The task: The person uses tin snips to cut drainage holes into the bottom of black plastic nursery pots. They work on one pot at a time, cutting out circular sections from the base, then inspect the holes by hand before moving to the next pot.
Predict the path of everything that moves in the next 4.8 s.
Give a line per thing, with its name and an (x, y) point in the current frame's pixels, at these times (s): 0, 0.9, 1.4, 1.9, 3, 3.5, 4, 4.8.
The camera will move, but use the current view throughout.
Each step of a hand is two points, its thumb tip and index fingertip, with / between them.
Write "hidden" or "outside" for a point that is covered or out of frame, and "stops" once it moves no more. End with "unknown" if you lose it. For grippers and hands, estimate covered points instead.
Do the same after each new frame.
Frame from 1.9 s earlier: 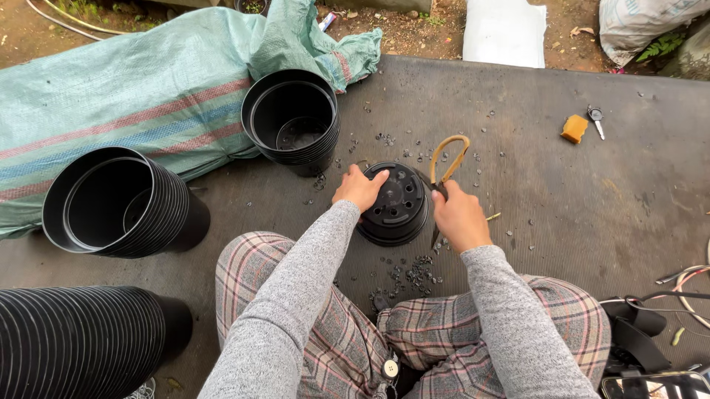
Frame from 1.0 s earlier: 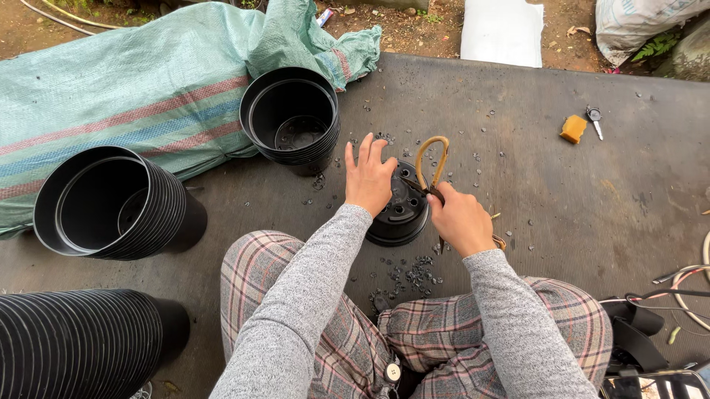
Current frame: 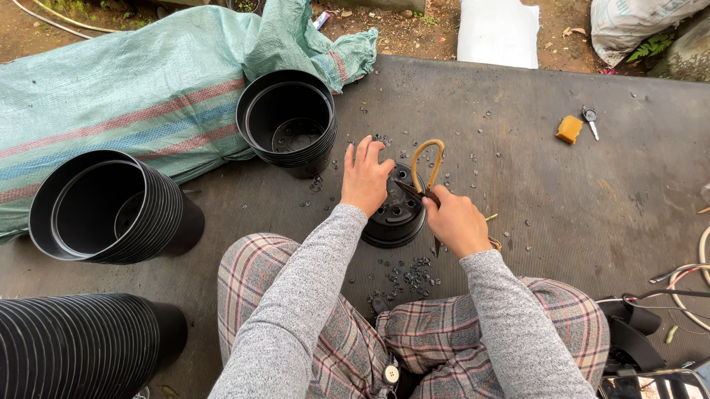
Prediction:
black plastic nursery pot with drainage holes: (393, 205) (402, 202) (418, 200) (469, 197) (495, 171) (478, 179) (470, 174) (471, 170)
metal snips with tan loop handles: (427, 195) (439, 193) (463, 172) (507, 146) (544, 136) (520, 142) (513, 134) (517, 134)
left hand: (379, 175)/(387, 170) (393, 170)/(397, 163) (410, 171)/(393, 158) (457, 165)/(436, 154) (484, 141)/(463, 133) (460, 151)/(468, 141) (456, 141)/(460, 132) (457, 142)/(458, 121)
right hand: (426, 199)/(433, 199) (437, 196)/(442, 197) (461, 176)/(470, 176) (510, 154)/(519, 150) (540, 132)/(536, 137) (520, 143)/(521, 139) (510, 134)/(514, 132) (511, 133)/(515, 141)

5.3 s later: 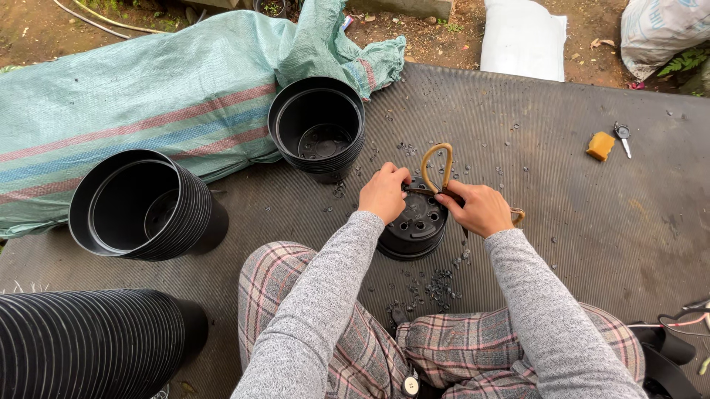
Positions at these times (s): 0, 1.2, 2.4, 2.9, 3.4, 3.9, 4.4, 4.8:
black plastic nursery pot with drainage holes: (413, 218) (420, 215) (426, 210) (426, 209) (425, 208) (428, 208) (424, 209) (421, 201)
metal snips with tan loop handles: (444, 194) (458, 188) (459, 184) (460, 183) (452, 186) (466, 181) (453, 179) (457, 183)
left hand: (402, 194)/(406, 183) (411, 192)/(403, 174) (417, 187)/(410, 170) (415, 190)/(411, 169) (413, 190)/(410, 168) (422, 174)/(410, 171) (415, 165)/(408, 165) (406, 157)/(416, 166)
right hand: (438, 197)/(446, 194) (453, 192)/(460, 191) (449, 185)/(456, 187) (453, 185)/(462, 185) (447, 189)/(457, 188) (461, 186)/(471, 183) (448, 184)/(462, 183) (451, 186)/(460, 186)

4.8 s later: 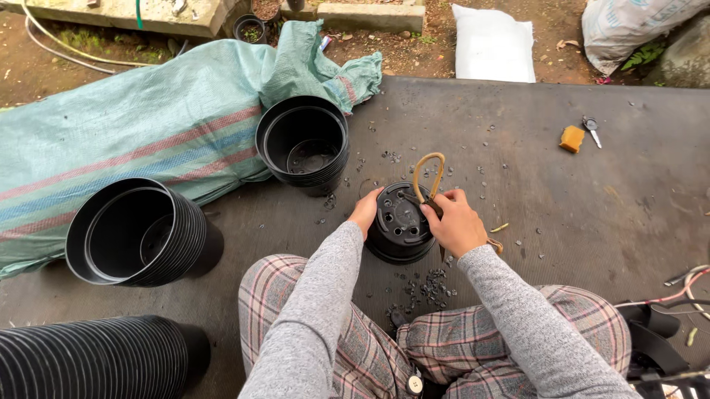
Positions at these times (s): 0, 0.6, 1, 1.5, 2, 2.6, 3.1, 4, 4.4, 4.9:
black plastic nursery pot with drainage holes: (401, 222) (380, 201) (388, 200) (389, 193) (391, 189) (393, 185) (396, 183) (396, 182) (397, 181) (407, 176)
metal snips with tan loop handles: (430, 203) (428, 195) (439, 205) (432, 197) (430, 200) (446, 193) (449, 192) (459, 184) (459, 179) (448, 178)
left hand: (382, 182)/(393, 189) (376, 174)/(384, 167) (398, 177)/(405, 172) (395, 170)/(400, 167) (395, 166)/(401, 163) (402, 160)/(402, 158) (405, 155)/(403, 154) (414, 169)/(401, 153) (414, 167)/(401, 153) (425, 158)/(414, 153)
right hand: (425, 207)/(434, 205) (419, 195)/(428, 195) (436, 208)/(451, 212) (427, 198)/(435, 200) (423, 200)/(426, 208) (441, 197)/(445, 205) (444, 195)/(448, 209) (455, 187)/(464, 193) (455, 181)/(465, 189) (443, 178)/(449, 185)

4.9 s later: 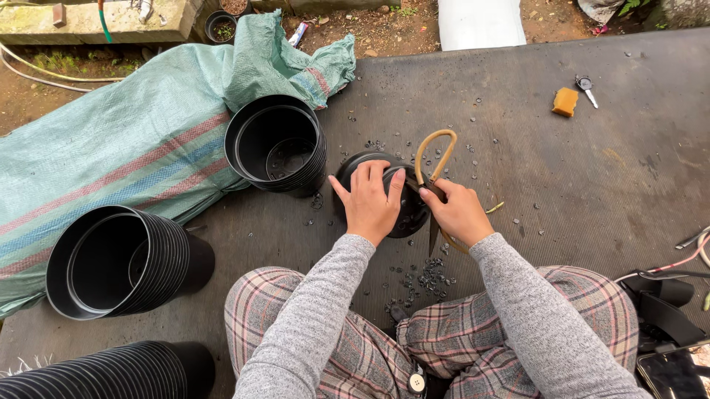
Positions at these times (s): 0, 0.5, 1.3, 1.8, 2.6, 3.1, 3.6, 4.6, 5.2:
black plastic nursery pot with drainage holes: (382, 194) (375, 198) (373, 198) (373, 194) (369, 195) (372, 193) (372, 194) (388, 194) (397, 200)
metal snips with tan loop handles: (428, 190) (420, 194) (413, 203) (416, 200) (401, 204) (452, 196) (439, 199) (443, 192) (460, 202)
left hand: (399, 173)/(387, 165) (385, 167)/(395, 166) (367, 168)/(384, 164) (366, 163)/(382, 161) (357, 161)/(374, 160) (376, 158)/(376, 159) (367, 155)/(376, 159) (372, 163)/(374, 154) (387, 174)/(381, 161)
right hand: (422, 191)/(431, 195) (415, 197)/(424, 193) (407, 207)/(414, 208) (410, 201)/(416, 207) (396, 207)/(395, 211) (449, 197)/(458, 197) (433, 201)/(444, 202) (441, 194)/(449, 197) (462, 204)/(470, 202)

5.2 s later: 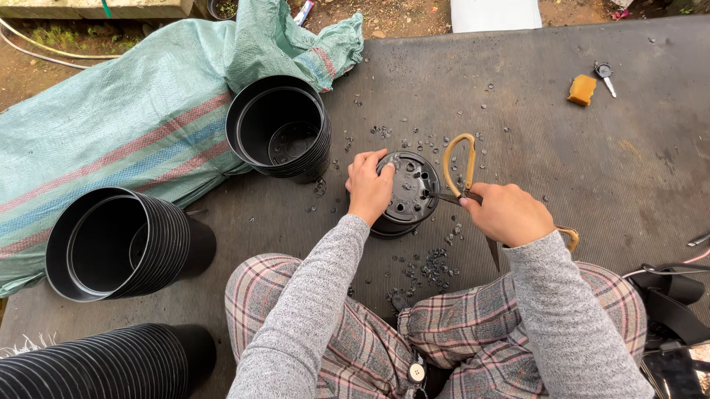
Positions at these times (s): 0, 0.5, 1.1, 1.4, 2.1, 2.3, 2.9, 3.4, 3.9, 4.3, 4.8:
black plastic nursery pot with drainage holes: (399, 193) (386, 177) (376, 171) (374, 172) (372, 173) (373, 172) (373, 172) (404, 181) (411, 185) (411, 184) (415, 181)
metal snips with tan loop handles: (465, 198) (442, 186) (433, 184) (430, 185) (452, 192) (450, 191) (438, 196) (455, 183) (475, 179) (484, 183) (482, 180)
left hand: (391, 166)/(385, 152) (379, 150)/(377, 141) (386, 150)/(382, 141) (384, 150)/(380, 144) (379, 150)/(373, 141) (379, 149)/(373, 141) (380, 149)/(373, 140) (374, 160)/(372, 154) (383, 160)/(374, 145) (434, 179)/(430, 176) (433, 171)/(430, 166)
right hand: (467, 201)/(475, 198) (437, 188)/(443, 189) (429, 185)/(439, 187) (429, 189)/(438, 197) (448, 195)/(456, 195) (449, 195)/(455, 193) (434, 195)/(436, 210) (450, 185)/(459, 186) (469, 182)/(479, 184) (483, 186)/(491, 182) (481, 184)/(490, 180)

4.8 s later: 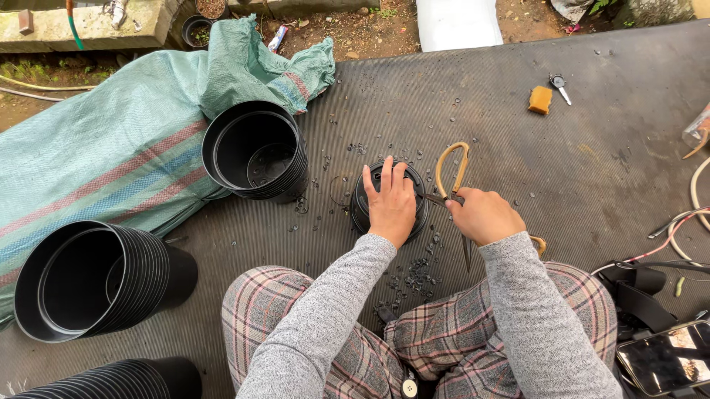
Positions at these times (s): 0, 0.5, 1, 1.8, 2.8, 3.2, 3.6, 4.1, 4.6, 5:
metal snips with tan loop handles: (451, 199) (451, 199) (450, 199) (451, 198) (443, 203) (446, 201) (437, 199) (450, 204) stops
right hand: (451, 203)/(459, 198) (451, 203)/(461, 199) (450, 203)/(461, 197) (451, 201)/(459, 197) (444, 208)/(450, 203) (447, 206)/(456, 203) (439, 205)/(451, 204) (447, 205)/(449, 217) stops

